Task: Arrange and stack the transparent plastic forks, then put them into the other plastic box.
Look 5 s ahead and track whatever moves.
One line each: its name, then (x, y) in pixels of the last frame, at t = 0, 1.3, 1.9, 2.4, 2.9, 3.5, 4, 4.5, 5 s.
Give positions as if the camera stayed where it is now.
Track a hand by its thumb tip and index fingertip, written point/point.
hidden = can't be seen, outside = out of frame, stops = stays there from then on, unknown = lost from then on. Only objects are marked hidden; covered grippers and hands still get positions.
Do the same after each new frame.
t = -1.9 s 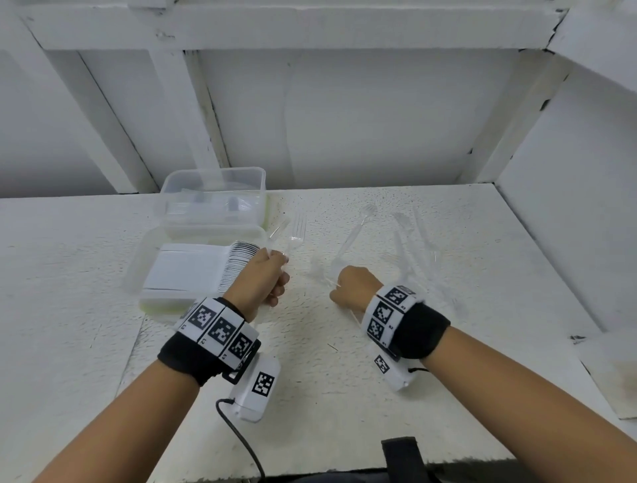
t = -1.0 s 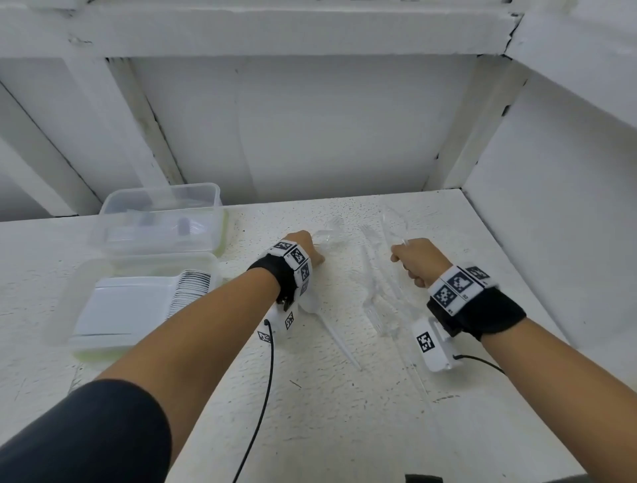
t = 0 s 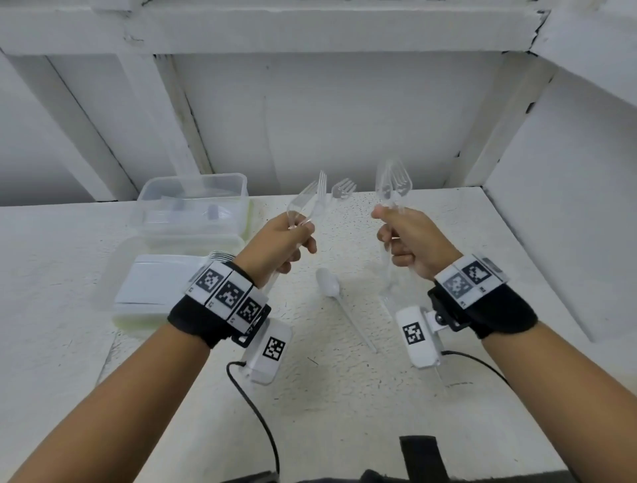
bunch of clear plastic forks: (304, 211) (312, 241) (291, 254) (296, 244) (287, 264) (279, 268) (269, 275) (262, 288) (268, 278)
left hand: (311, 224)/(308, 229) (278, 271)/(287, 279) (284, 266)/(301, 265) (262, 247)/(284, 257) (274, 253)/(287, 260) (254, 249)/(268, 258) (265, 255)/(281, 269) (270, 256)/(269, 266) (272, 263)/(276, 266)
right hand: (375, 207)/(375, 215) (295, 246)/(302, 264) (279, 259)/(286, 270) (293, 252)/(303, 265) (285, 260)/(285, 286) (283, 258)/(280, 266) (271, 272)/(276, 279) (298, 255)/(296, 254) (280, 272)/(276, 267)

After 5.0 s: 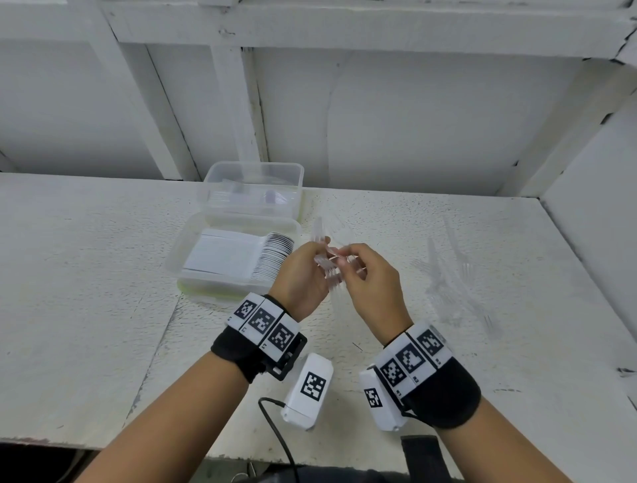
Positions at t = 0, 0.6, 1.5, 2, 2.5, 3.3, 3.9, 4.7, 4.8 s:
bunch of clear plastic forks: (327, 261) (331, 266) (331, 252) (320, 240) (290, 227) (253, 160) (260, 185) (257, 184) (255, 178)
left hand: (332, 247)/(337, 249) (336, 243)/(336, 237) (312, 218)/(329, 226) (341, 247)/(354, 269) (303, 232)/(295, 246) (244, 164)/(247, 156) (251, 189)/(257, 184) (245, 184)/(251, 181) (241, 178)/(247, 176)
right hand: (339, 256)/(335, 251) (354, 247)/(355, 245) (330, 268)/(327, 234) (339, 244)/(327, 222) (318, 227)/(304, 207) (271, 157)/(263, 147) (270, 177)/(266, 178) (264, 182)/(266, 181) (264, 175)/(265, 172)

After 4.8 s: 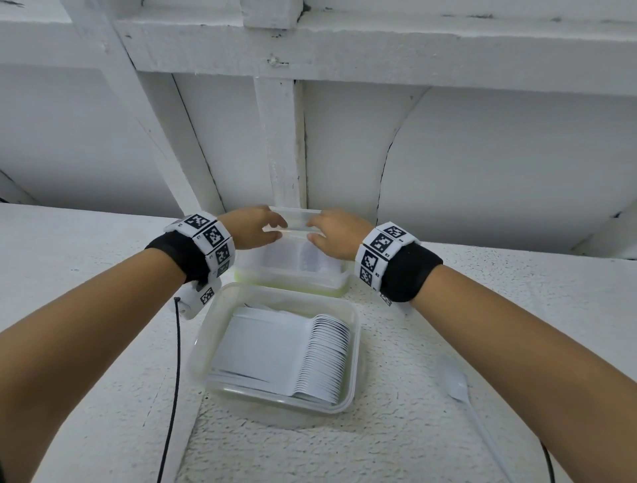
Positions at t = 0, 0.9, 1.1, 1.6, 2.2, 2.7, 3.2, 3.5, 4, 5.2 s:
white plastic spoon: (473, 413) (463, 390) (460, 385) (424, 327) (338, 292) (304, 303) (300, 294) (295, 308) (295, 314) (300, 326)
left hand: (279, 232)/(285, 225) (226, 423)/(198, 410) (229, 419)/(197, 389) (229, 418)/(199, 375) (287, 333)/(286, 326) (266, 306)/(252, 324) (274, 324)/(283, 303) (274, 317)/(279, 313) (271, 313)/(282, 299) (269, 307)/(275, 300)
right hand: (309, 232)/(308, 223) (459, 402)/(461, 365) (459, 398)/(462, 349) (409, 341)/(402, 326) (312, 296)/(317, 297) (332, 294)/(319, 280) (334, 292)/(329, 290) (347, 327)/(333, 322) (321, 310)/(313, 309) (348, 316)/(341, 312)

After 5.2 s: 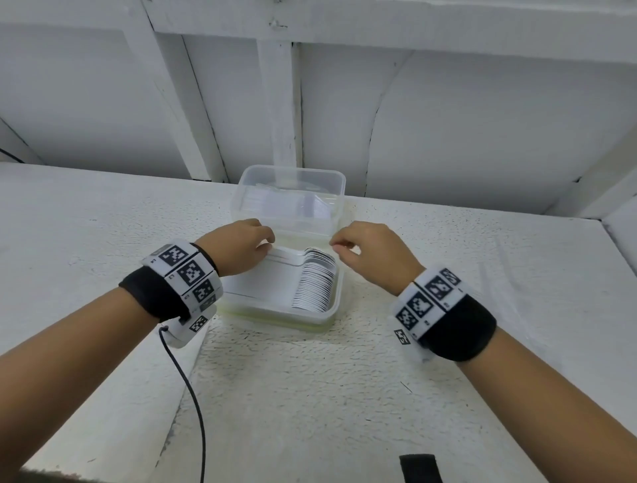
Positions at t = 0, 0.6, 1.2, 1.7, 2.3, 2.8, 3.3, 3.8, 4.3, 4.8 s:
bunch of clear plastic forks: (503, 294) (503, 294) (503, 294) (511, 337) (492, 347) (477, 358) (523, 344) (501, 319) (511, 319) (606, 323)
left hand: (268, 241)/(273, 240) (473, 311)/(471, 307) (487, 342)/(494, 328) (505, 315)/(500, 309) (492, 285)/(494, 289) (420, 294)/(419, 289) (405, 280)/(403, 285) (426, 289)/(439, 293) (458, 322)/(468, 305) (444, 327)/(459, 323)
right hand: (334, 244)/(329, 243) (516, 336)/(509, 327) (535, 350)/(523, 338) (505, 347)/(506, 344) (489, 363)/(500, 363) (479, 365)/(495, 368) (523, 333)/(531, 340) (490, 307)/(498, 315) (507, 314)/(508, 323) (581, 332)/(572, 335)

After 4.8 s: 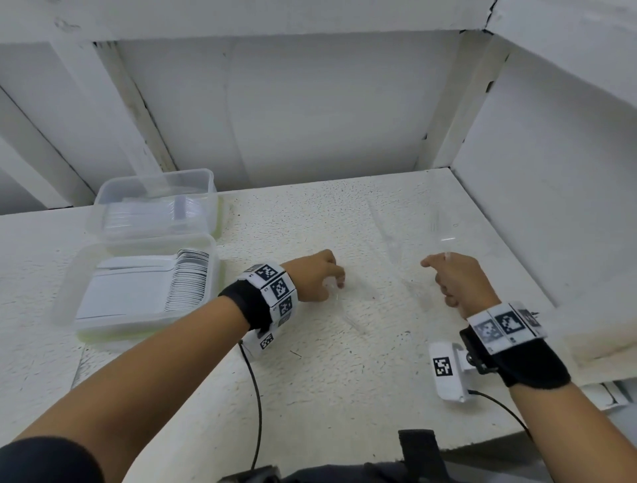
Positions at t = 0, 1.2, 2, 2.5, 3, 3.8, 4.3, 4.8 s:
bunch of clear plastic forks: (445, 249) (438, 284) (411, 240) (326, 235) (302, 243) (273, 247) (287, 249) (290, 246)
left hand: (325, 289)/(340, 282) (366, 227)/(370, 225) (358, 234)/(357, 241) (290, 269)/(290, 280) (250, 267)/(259, 278) (254, 270)/(265, 284) (250, 269)/(276, 286) (259, 268)/(273, 275)
right hand: (427, 262)/(422, 266) (429, 250)/(415, 259) (394, 236)/(390, 245) (302, 242)/(305, 251) (274, 249)/(275, 252) (255, 250)/(256, 253) (265, 245)/(269, 248) (281, 230)/(288, 223)

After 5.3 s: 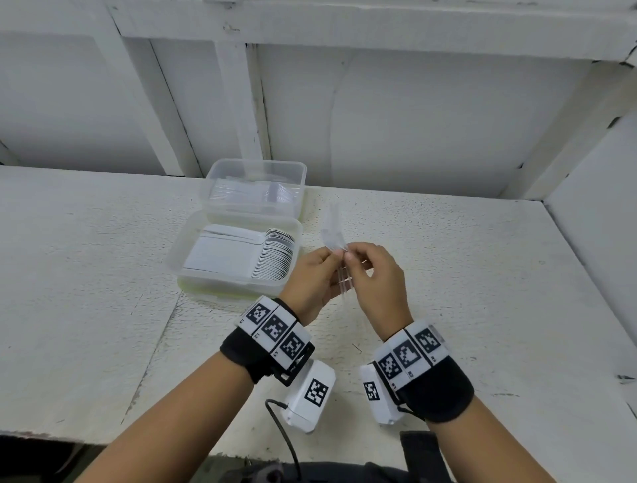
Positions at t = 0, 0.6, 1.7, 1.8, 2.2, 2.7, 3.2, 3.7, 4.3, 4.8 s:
bunch of clear plastic forks: (339, 259) (336, 273) (336, 278) (337, 279) (334, 285) (323, 260) (267, 207) (245, 180) (258, 175) (249, 162)
left hand: (341, 248)/(360, 254) (342, 259)/(351, 258) (346, 269)/(356, 268) (347, 266)/(357, 271) (350, 268)/(357, 277) (329, 275)/(328, 284) (270, 219)/(267, 230) (251, 175)/(250, 190) (260, 183)/(235, 178) (233, 158)/(232, 148)
right hand: (348, 251)/(344, 245) (359, 245)/(358, 234) (360, 240)/(360, 233) (358, 242)/(359, 220) (363, 236)/(346, 214) (342, 211)/(343, 217) (288, 212)/(286, 198) (268, 178)/(246, 153) (270, 173)/(261, 165) (276, 163)/(273, 159)

